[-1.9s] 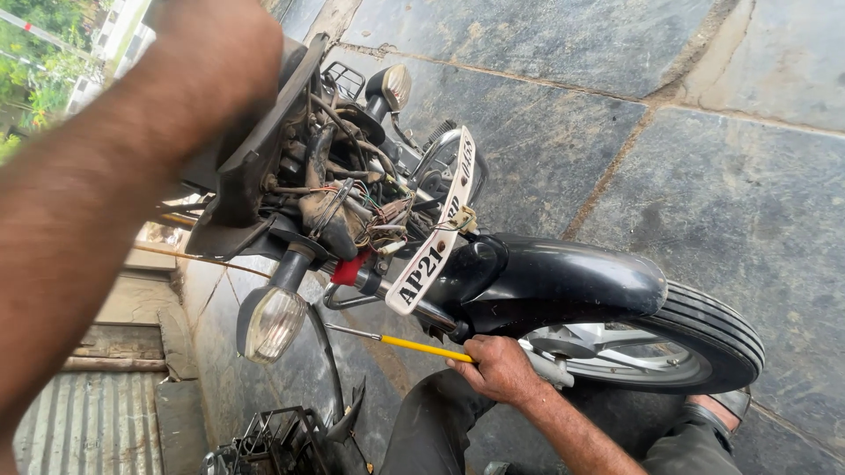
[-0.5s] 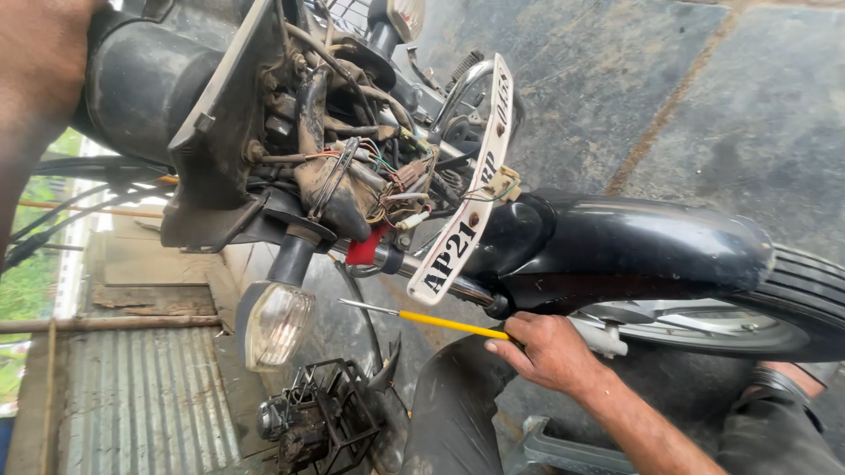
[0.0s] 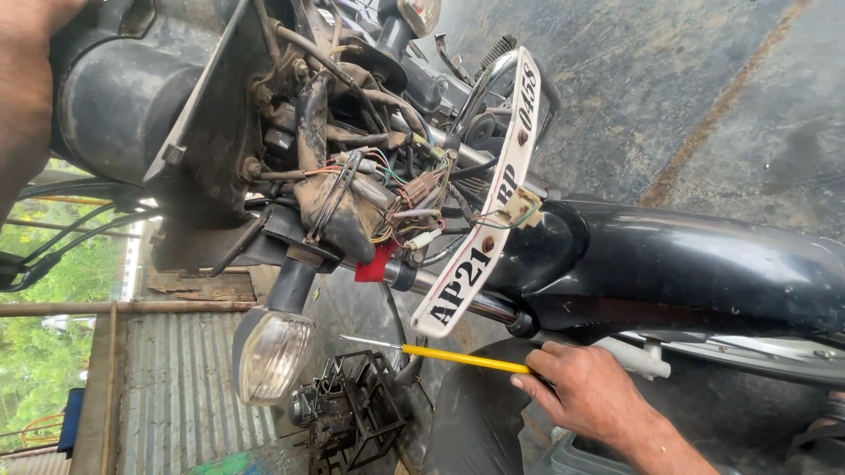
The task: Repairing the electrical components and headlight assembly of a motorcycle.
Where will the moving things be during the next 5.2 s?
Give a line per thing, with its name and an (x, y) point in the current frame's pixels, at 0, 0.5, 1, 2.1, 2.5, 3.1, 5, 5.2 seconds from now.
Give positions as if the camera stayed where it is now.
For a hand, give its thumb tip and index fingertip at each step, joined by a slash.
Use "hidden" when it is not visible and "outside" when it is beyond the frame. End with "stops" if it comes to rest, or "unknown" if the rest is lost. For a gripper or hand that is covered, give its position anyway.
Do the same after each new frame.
yellow screwdriver: (465, 359) (470, 358) (510, 384) outside outside outside hidden outside
left hand: (49, 125)/(55, 128) (73, 128)/(79, 133) unknown
right hand: (518, 382)/(534, 374) (525, 385)/(538, 376) (567, 410)/(561, 380) outside outside outside unknown

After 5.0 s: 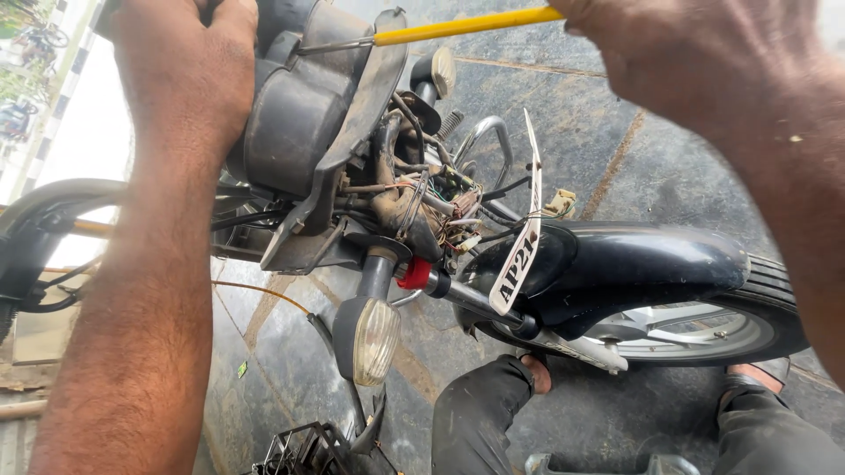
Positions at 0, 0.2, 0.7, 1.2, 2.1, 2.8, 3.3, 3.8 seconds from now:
yellow screwdriver: hidden (453, 47) (518, 9) (475, 43) (501, 15) outside (732, 257) (776, 356)
left hand: (232, 2)/(234, 6) (245, 8)/(251, 32) (267, 15)/(268, 32) (260, 14)/(263, 29) (258, 7)/(260, 19) (285, 8)/(276, 22) (283, 41)/(261, 73) (295, 90)/(290, 100)

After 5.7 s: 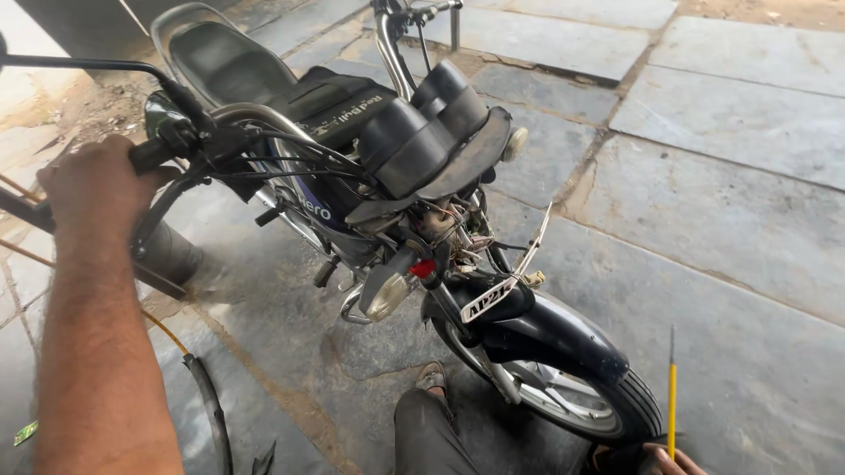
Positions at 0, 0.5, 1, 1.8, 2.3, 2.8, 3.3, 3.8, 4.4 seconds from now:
yellow screwdriver: hidden hidden (598, 390) (607, 399) (584, 394) (551, 395) (581, 396) (592, 390) (588, 390)
motorcycle handlebar and front steering assembly: (438, 224) (437, 226) (418, 246) (442, 257) (443, 258) (433, 264) (431, 274) (433, 263) (451, 256)
left hand: (173, 180)/(136, 171) (187, 165)/(159, 146) (181, 160)/(162, 159) (243, 189)/(252, 207) (390, 143)/(395, 161) (432, 158)/(402, 127) (391, 159)/(371, 156) (369, 167)/(357, 155) (485, 279)/(479, 270)

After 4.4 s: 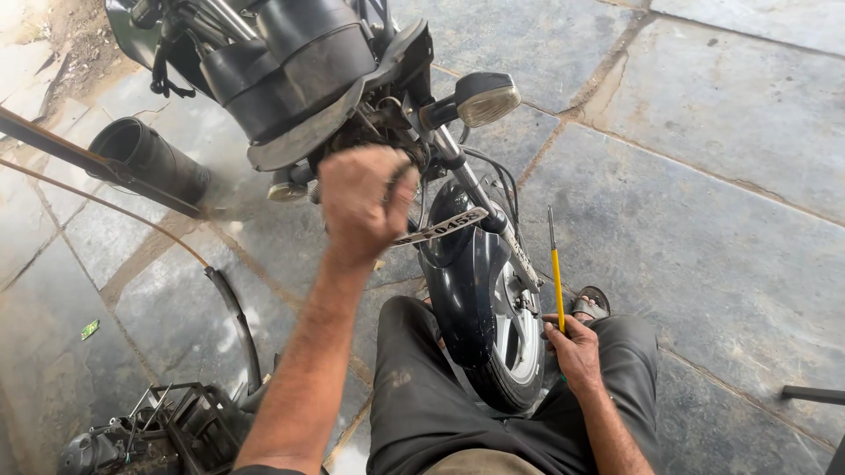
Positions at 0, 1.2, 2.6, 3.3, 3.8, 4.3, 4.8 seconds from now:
yellow screwdriver: (558, 288) (508, 100) (437, 68) (402, 79) (410, 70) (412, 68) (410, 62)
left hand: (408, 168)/(400, 159) (419, 125)/(415, 105) (397, 128)/(412, 127) (391, 129)/(412, 129) (394, 130)/(412, 131) (394, 128)/(410, 137) (395, 129)/(414, 128)
right hand: (546, 326)/(544, 317) (461, 165)/(453, 154) (416, 130)/(416, 116) (406, 139)/(406, 127) (406, 129)/(406, 131) stops

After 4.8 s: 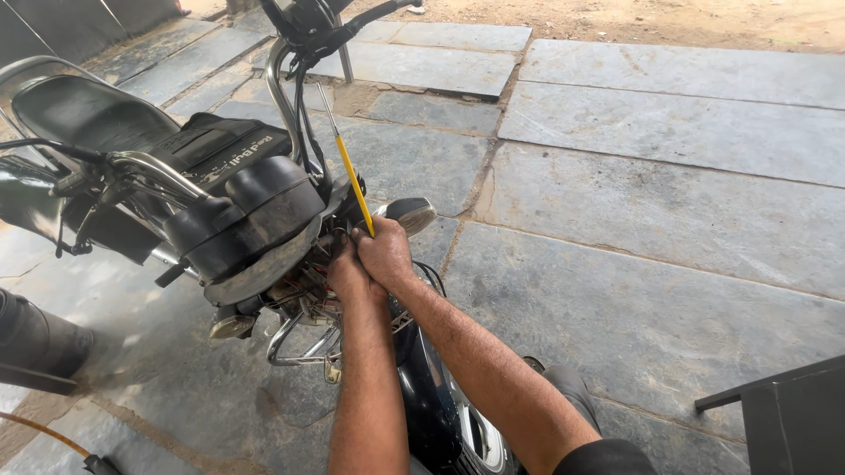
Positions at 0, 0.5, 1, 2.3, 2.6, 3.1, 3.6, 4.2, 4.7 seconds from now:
yellow screwdriver: (354, 182) (364, 182) (361, 184) (511, 407) (514, 398) (484, 388) (474, 386) (489, 367) (482, 369)
motorcycle handlebar and front steering assembly: (306, 280) (306, 280) (306, 280) (328, 269) (331, 261) (331, 263) (336, 263) (329, 261) (329, 261)
left hand: (344, 236)/(360, 233) (349, 234)/(359, 236) (348, 238)/(364, 230) (414, 324)/(401, 310) (412, 321)/(398, 307) (411, 316)/(397, 316) (414, 318)/(401, 317) (322, 360)/(287, 346) (337, 345)/(321, 334)
right hand: (356, 230)/(361, 234) (361, 230)/(361, 228) (360, 230)/(362, 233) (524, 435)/(498, 458) (520, 473)/(501, 468) (492, 446)/(485, 419) (485, 448)/(478, 428) (493, 432)/(487, 413) (492, 432)/(485, 414)

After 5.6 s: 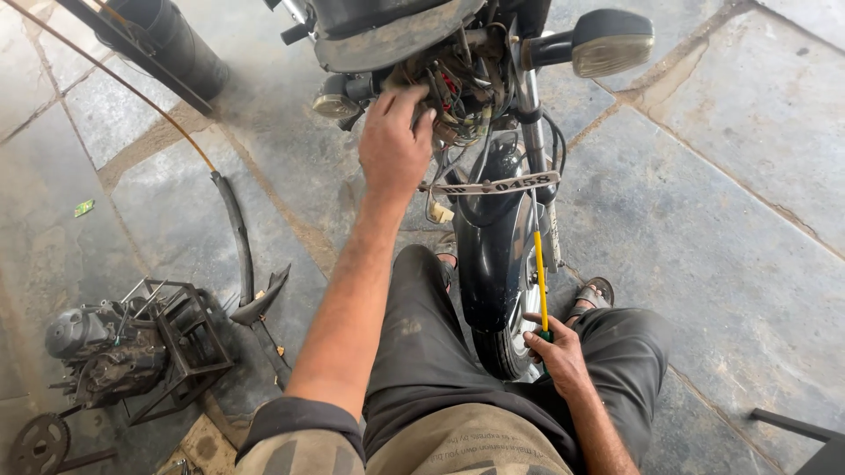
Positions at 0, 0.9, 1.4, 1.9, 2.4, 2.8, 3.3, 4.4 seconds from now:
left hand: (430, 109)/(424, 91) (432, 84)/(376, 72) (416, 92)/(365, 97) (420, 88)/(363, 87) (424, 104)/(373, 85) (428, 105)/(367, 91) (425, 109)/(367, 94) (411, 110)/(366, 99)

